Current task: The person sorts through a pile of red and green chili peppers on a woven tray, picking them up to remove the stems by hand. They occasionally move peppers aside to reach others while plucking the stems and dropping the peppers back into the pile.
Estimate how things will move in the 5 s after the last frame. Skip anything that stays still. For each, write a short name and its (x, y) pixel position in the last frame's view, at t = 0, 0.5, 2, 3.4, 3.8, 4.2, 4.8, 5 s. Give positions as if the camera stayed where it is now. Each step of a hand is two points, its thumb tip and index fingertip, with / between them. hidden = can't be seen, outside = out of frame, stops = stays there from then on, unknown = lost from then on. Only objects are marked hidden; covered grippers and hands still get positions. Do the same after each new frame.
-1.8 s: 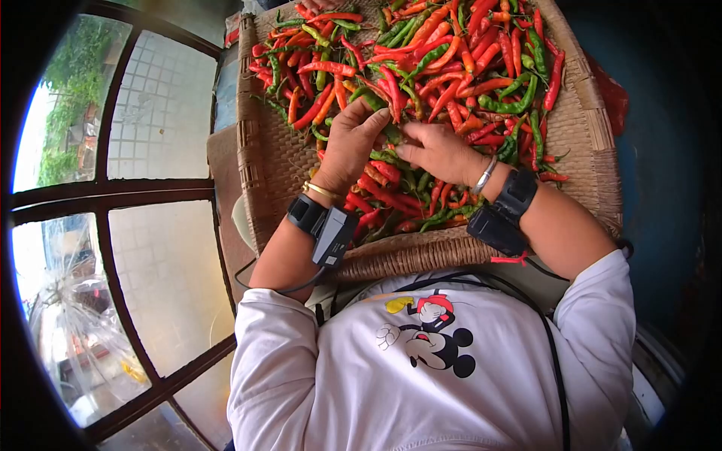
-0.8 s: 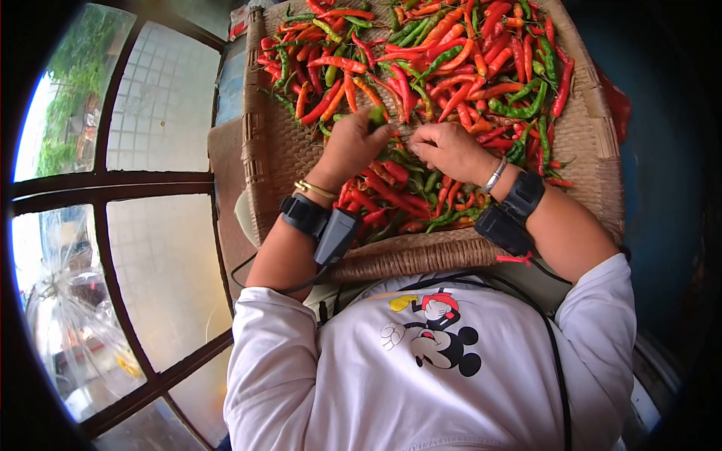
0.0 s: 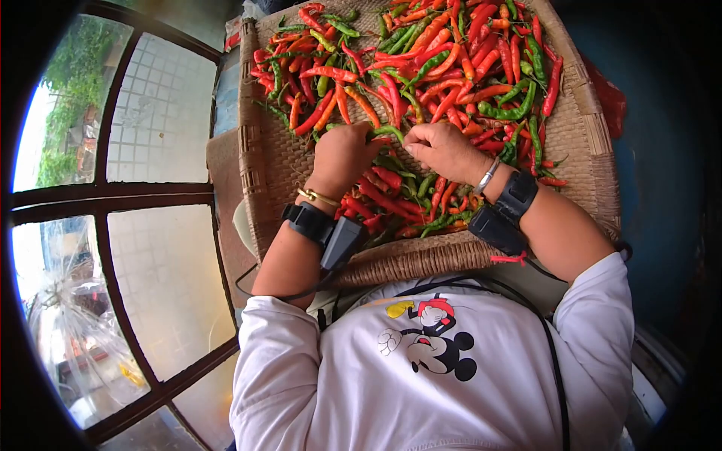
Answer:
long curved green chili pepper: (386, 132) (387, 137) (397, 123) (326, 98) stops
short red chili pepper: hidden hidden hidden (365, 141) (367, 141) (381, 154) (390, 149) (382, 143)
left hand: (379, 145)/(365, 140) (371, 149)/(366, 141) (400, 130)/(406, 133) (377, 198)/(374, 164) (387, 195)/(384, 172) (393, 168)/(392, 161) (408, 157)/(407, 137) (390, 140)/(387, 130)
right hand: (408, 148)/(408, 148) (409, 141)/(410, 141) (396, 152)/(402, 154) (407, 143)/(402, 146) (406, 166)/(402, 160) (403, 174)/(404, 163) (402, 172)/(402, 166) (401, 166)/(391, 155)

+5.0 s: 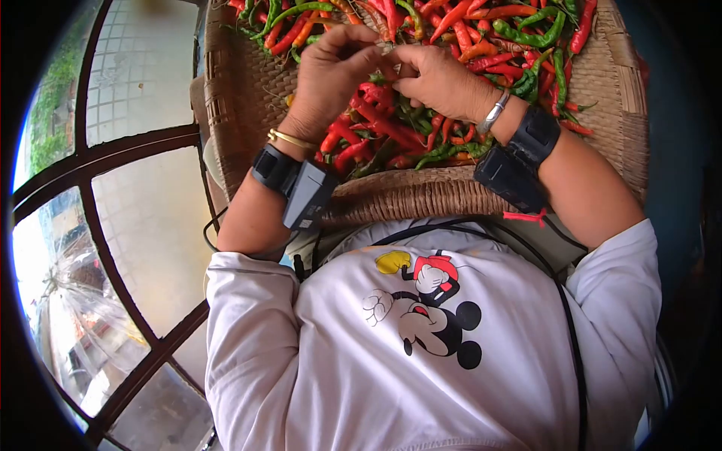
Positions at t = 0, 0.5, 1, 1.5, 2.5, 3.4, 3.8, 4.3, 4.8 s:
short red chili pepper: (370, 56) (348, 70) hidden hidden hidden hidden hidden hidden hidden
long red chili pepper: hidden hidden hidden (387, 20) outside stops
small green chili pepper: hidden hidden hidden hidden hidden (383, 31) outside stops
left hand: (379, 51)/(376, 39) (345, 50)/(347, 36) (338, 64)/(350, 53) (386, 49)/(385, 50) (387, 92)/(400, 68) (397, 40)/(401, 44) (347, 7)/(356, 16) (419, 95)/(408, 78) (395, 68)/(393, 57)
right hand: (394, 83)/(382, 71) (403, 70)/(392, 61) (400, 74)/(390, 70) (391, 76)/(383, 68) (403, 40)/(400, 47) (395, 68)/(395, 70) (403, 49)/(399, 48) stops

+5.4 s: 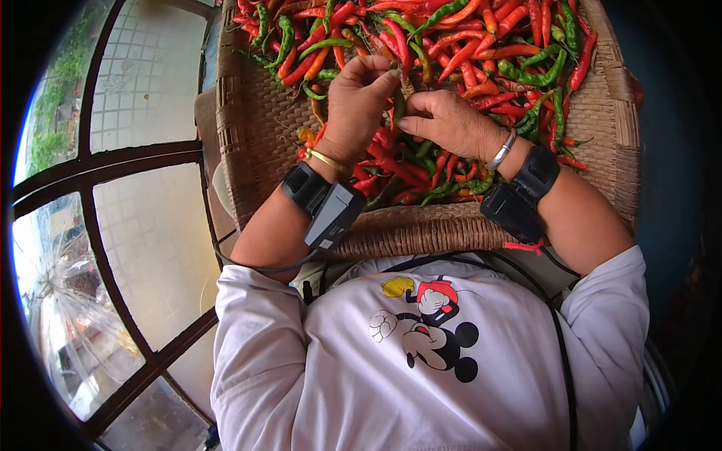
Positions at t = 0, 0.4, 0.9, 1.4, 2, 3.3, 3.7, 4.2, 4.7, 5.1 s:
light green chili pepper: (398, 104) (402, 99) (408, 100) (411, 72) (394, 48) (364, 64) stops
dark green chili pepper: hidden hidden hidden hidden hidden hidden hidden (414, 116) (416, 87) (419, 89)
left hand: (394, 73)/(389, 65) (400, 74)/(397, 69) (415, 83)/(413, 79) (405, 75)/(406, 64) (384, 58)/(387, 46) (418, 143)/(418, 122) (403, 148)/(415, 132) (397, 124)/(403, 109) (423, 103)/(415, 87) (419, 104)/(417, 84)
right hand: (399, 125)/(408, 125) (401, 120)/(406, 123) (409, 108)/(409, 114) (403, 118)/(405, 121) (406, 109)/(411, 117) (412, 86)/(419, 105) (410, 89)/(416, 107) (418, 75)/(415, 88) (415, 81)/(410, 83) (423, 72)/(419, 87)

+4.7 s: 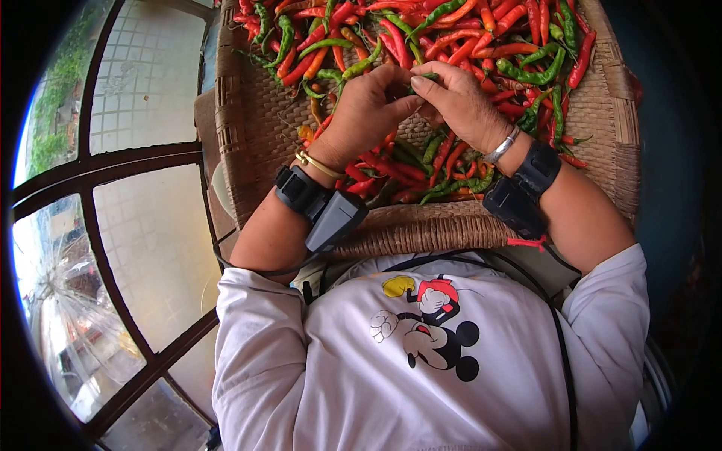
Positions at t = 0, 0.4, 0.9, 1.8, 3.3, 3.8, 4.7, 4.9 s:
light green chili pepper: (362, 64) (362, 64) (362, 64) (362, 64) (362, 64) (362, 64) (377, 63) (364, 46)
left hand: (422, 102)/(414, 86) (418, 103)/(415, 84) (419, 99)/(415, 84) (419, 102)/(416, 87) (425, 114)/(420, 99) (428, 104)/(425, 95) (364, 79)/(358, 62) (371, 74)/(363, 60)
right hand: (413, 80)/(408, 83) (421, 71)/(418, 86) (416, 80)/(414, 86) (419, 84)/(411, 82) (413, 97)/(409, 89) (420, 76)/(414, 79) (419, 82)/(410, 78) (417, 83)/(413, 82)

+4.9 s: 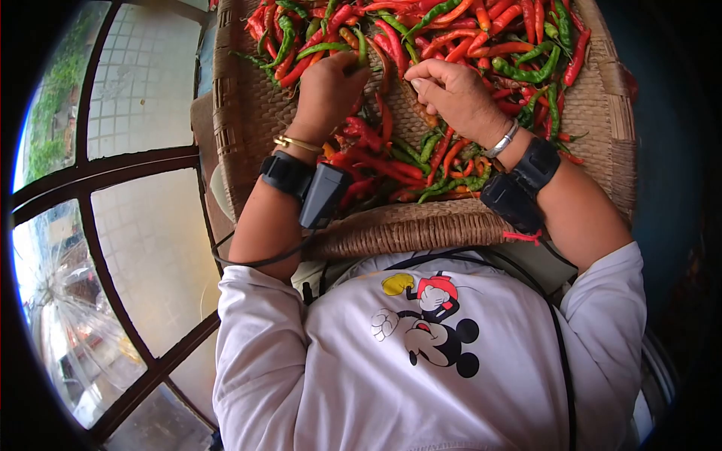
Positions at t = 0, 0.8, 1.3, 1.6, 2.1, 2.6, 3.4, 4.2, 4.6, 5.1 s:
light green chili pepper: (361, 47) (300, 8) (300, 17) (300, 17) (300, 17) (300, 17) (300, 17) (300, 17) hidden hidden
orange chili pepper: (358, 55) (358, 55) (358, 55) (357, 56) (372, 63) (403, 81) (415, 72) (368, 51) hidden hidden
left hand: (368, 75)/(360, 61) (309, 22)/(318, 26) (375, 88)/(353, 91) (373, 80)/(360, 75) (395, 85)/(390, 83) (401, 81)/(400, 71) (416, 95)/(414, 83) (395, 65)/(401, 69) (381, 74)/(375, 58) (389, 97)/(384, 77)
right hand: (414, 83)/(409, 82) (406, 97)/(404, 98) (408, 100)/(403, 99) (407, 102)/(409, 103) (407, 100)/(406, 92) (406, 100)/(404, 90) (409, 97)/(408, 89) (400, 104)/(403, 90) (416, 84)/(410, 72) (414, 109)/(417, 99)

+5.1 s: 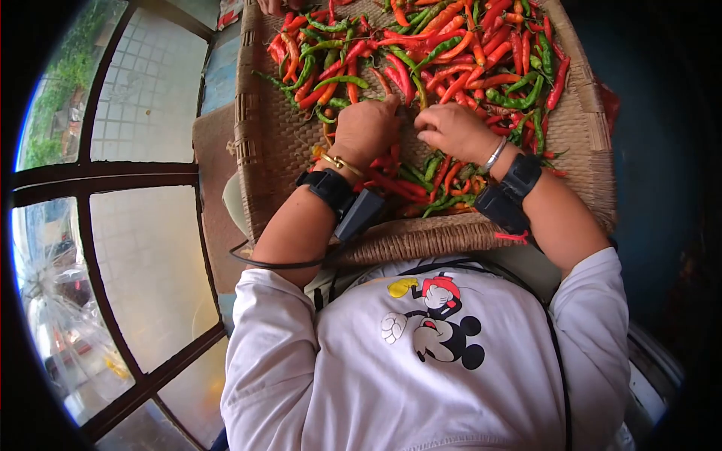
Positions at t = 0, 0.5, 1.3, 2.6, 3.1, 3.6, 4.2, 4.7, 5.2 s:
slender red chili pepper: hidden hidden hidden (450, 126) (438, 126) (447, 63) hidden hidden hidden
left hand: (398, 122)/(394, 104) (410, 105)/(401, 97) (416, 94)/(408, 94) (438, 161)/(423, 161) (428, 149)/(419, 149) (450, 70)/(449, 54) (430, 82)/(434, 63) (425, 111)/(427, 92) (437, 102)/(432, 91)
right hand: (421, 133)/(423, 124) (417, 154)/(416, 147) (403, 146)/(402, 142) (454, 84)/(450, 98) (450, 90)/(442, 108) (459, 77)/(451, 93) (485, 61)/(475, 72) (455, 88)/(451, 94) (456, 81)/(451, 91)

